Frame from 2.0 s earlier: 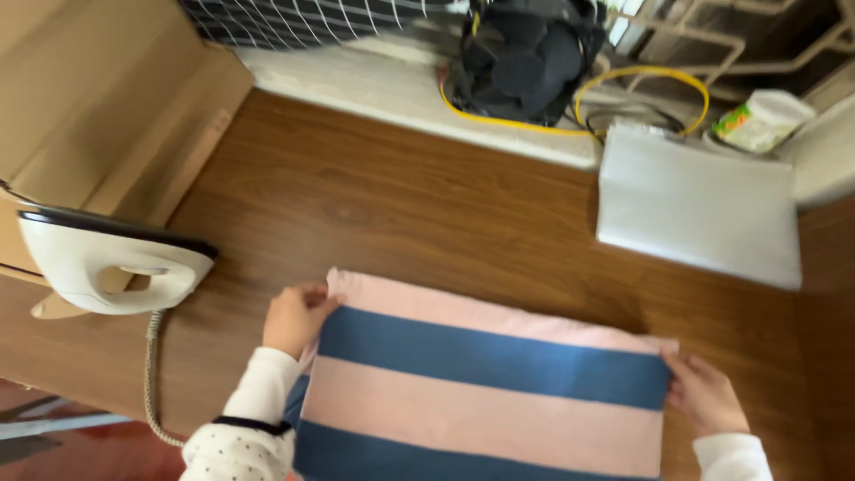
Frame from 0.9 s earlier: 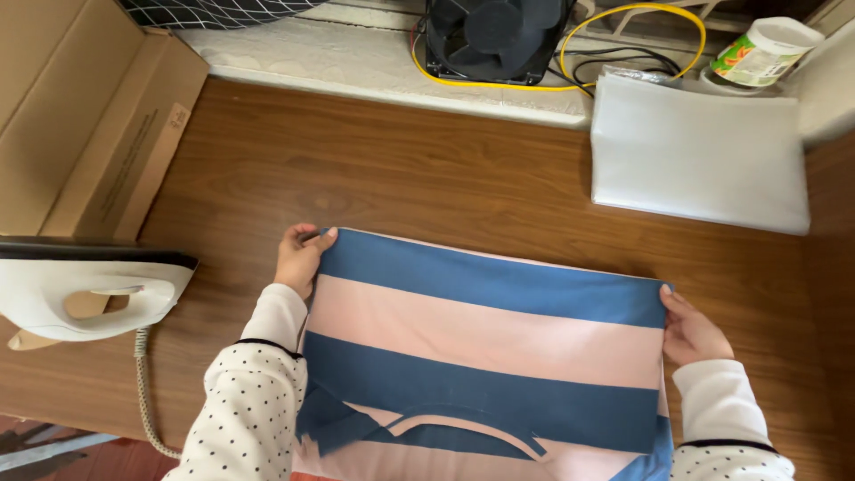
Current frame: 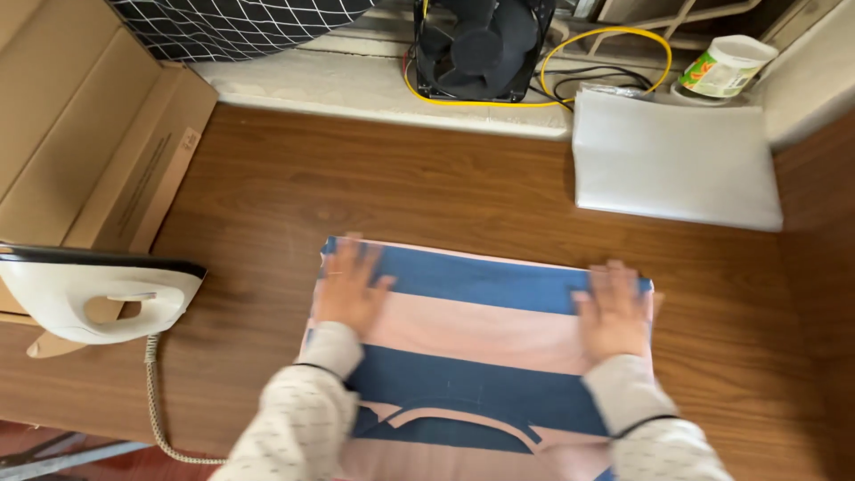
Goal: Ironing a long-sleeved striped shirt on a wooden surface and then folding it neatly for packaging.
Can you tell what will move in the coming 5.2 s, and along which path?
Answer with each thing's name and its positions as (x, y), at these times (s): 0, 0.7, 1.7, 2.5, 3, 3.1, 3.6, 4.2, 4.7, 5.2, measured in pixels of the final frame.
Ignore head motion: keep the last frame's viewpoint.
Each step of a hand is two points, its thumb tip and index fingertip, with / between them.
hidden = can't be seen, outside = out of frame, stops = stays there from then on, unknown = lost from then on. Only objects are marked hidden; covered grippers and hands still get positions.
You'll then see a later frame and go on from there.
pink and blue striped shirt: (481, 363) (476, 376) (480, 305) (485, 339) (491, 350) (495, 352) (492, 359) (483, 356) (478, 336) (458, 358)
left hand: (399, 288)/(387, 251) (343, 375)/(325, 333) (300, 193)/(294, 186) (295, 373)/(310, 367) (320, 393)/(304, 377) (322, 399)/(309, 387) (312, 402)/(303, 396) (450, 315)/(440, 277) (308, 298)/(281, 276) (427, 408)/(400, 361)
right hand: (577, 303)/(588, 274) (628, 393)/(658, 361) (678, 195)/(683, 182) (680, 371)/(654, 340) (671, 370)/(683, 338) (661, 373)/(679, 344) (659, 388)/(674, 351) (468, 307)/(468, 273) (626, 261)/(646, 243) (486, 397)/(484, 356)

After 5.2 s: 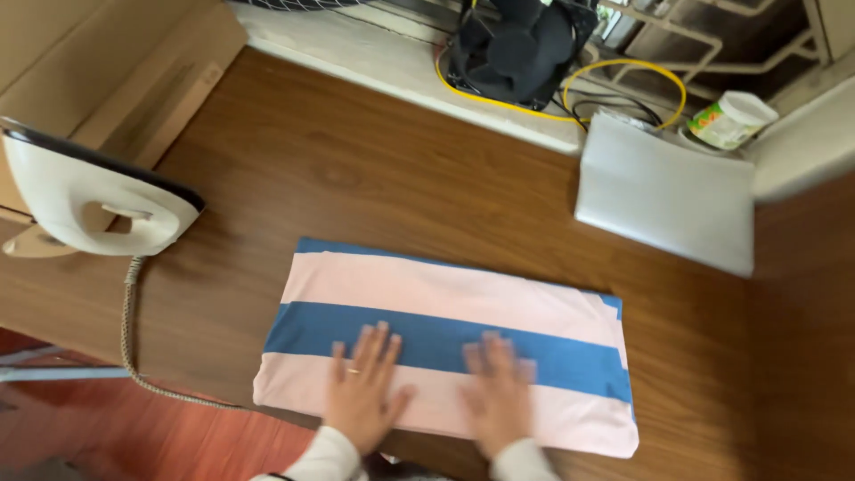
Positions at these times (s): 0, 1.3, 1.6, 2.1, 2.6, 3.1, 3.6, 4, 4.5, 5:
pink and blue striped shirt: (448, 345) (410, 240) (413, 257) (453, 343) (430, 330) (430, 317) (434, 315) (428, 302) (437, 281) (417, 286)
left hand: (410, 387)/(393, 336) (323, 438)/(325, 415) (327, 474)/(310, 449) (334, 379)/(335, 369) (370, 241)/(357, 237) (373, 231)/(358, 232) (365, 223)/(361, 233) (377, 221)/(359, 198) (420, 259)/(420, 212) (364, 249)/(345, 211)
right hand: (467, 388)/(472, 347) (380, 451)/(340, 401) (377, 455)/(357, 435) (527, 368)/(510, 334) (485, 258)/(490, 251) (498, 241)/(508, 235) (504, 227)/(509, 235) (469, 247)/(472, 222) (454, 278)/(477, 245) (396, 263)/(408, 222)

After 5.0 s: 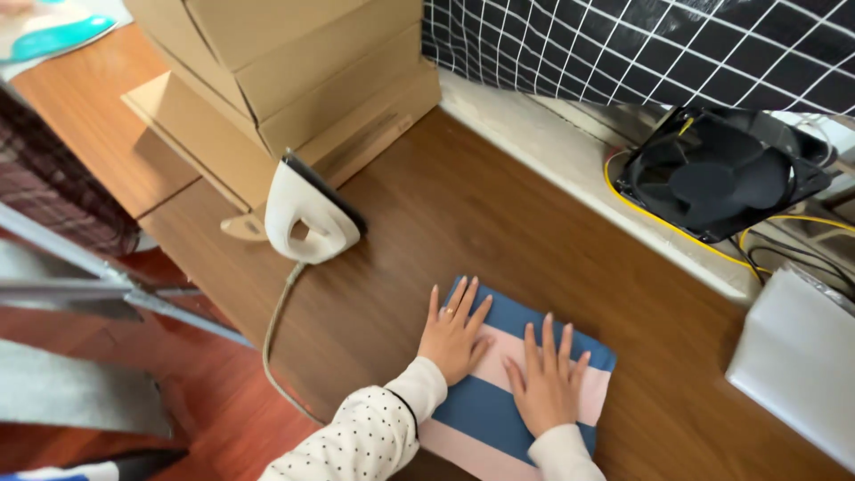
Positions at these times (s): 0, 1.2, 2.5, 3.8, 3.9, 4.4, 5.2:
pink and blue striped shirt: (505, 377) (410, 312) (380, 286) stops
left hand: (490, 339)/(486, 295) (404, 332)/(414, 295) (804, 313)/(805, 308) (798, 433)/(781, 399) (800, 454)/(785, 410) outside/(617, 456) (552, 393)/(555, 386)
right hand: (511, 361)/(538, 326) (448, 384)/(479, 354) outside unknown

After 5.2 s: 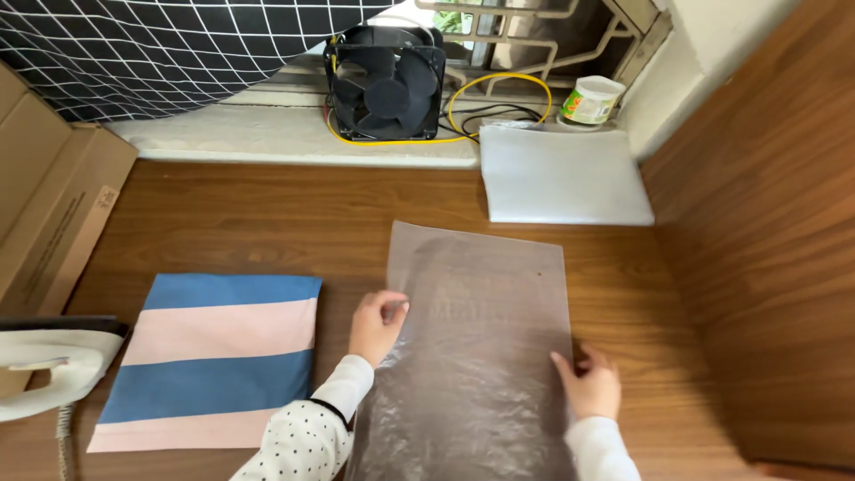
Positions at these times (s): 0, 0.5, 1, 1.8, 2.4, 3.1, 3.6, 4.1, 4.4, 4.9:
pink and blue striped shirt: (214, 361) (214, 361) (214, 361) (214, 361) (214, 361) (236, 325) (274, 351) (430, 365) (494, 392) (514, 414)
clear plastic bag: (470, 358) (491, 297) (487, 245) (490, 262) (434, 257) stops
left hand: (404, 309)/(403, 302) (404, 292)/(402, 288) (392, 206)/(381, 200) (546, 372)/(546, 366) (362, 402)/(341, 379) (225, 397)/(206, 398) (203, 372)/(214, 370) (366, 325)/(367, 316) (434, 336)/(429, 327) (452, 359)/(444, 348)
right hand: (556, 359)/(584, 348) (555, 315)/(564, 314) (547, 221)/(565, 219) (580, 388)/(582, 367) (506, 332)/(499, 298) (277, 274)/(288, 259) (314, 305)/(318, 293) (488, 328)/(503, 303) (565, 370)/(568, 341) (581, 392)/(582, 367)

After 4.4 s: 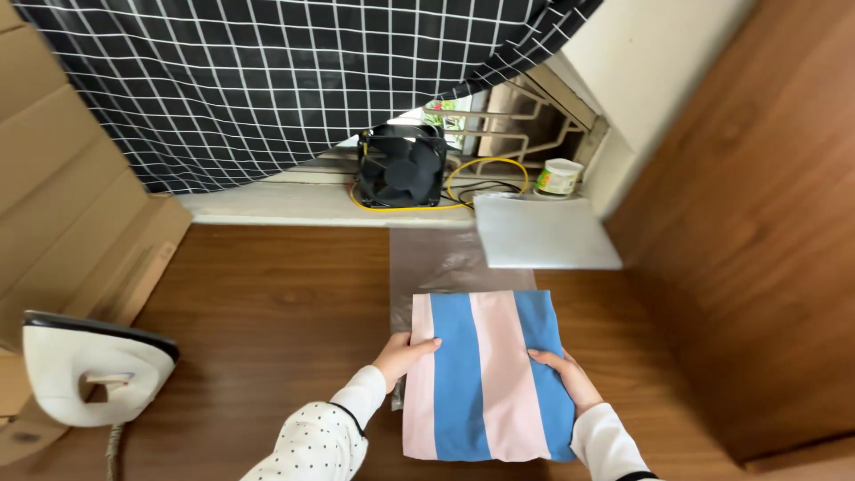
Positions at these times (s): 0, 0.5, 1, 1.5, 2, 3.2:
pink and blue striped shirt: (485, 377) (502, 400) (523, 439) (552, 454) (569, 480) (566, 385)
clear plastic bag: (448, 271) (448, 271) (448, 271) (482, 307) (485, 298) (474, 282)
left hand: (436, 344)/(431, 344) (451, 367)/(444, 366) (469, 411)/(450, 406) (478, 402)/(479, 398) (517, 355)/(514, 356) (473, 410)/(473, 399)
right hand: (534, 352)/(538, 344) (549, 373)/(553, 368) (575, 430)/(574, 415) (611, 474)/(612, 453) outside (499, 405)/(512, 383)

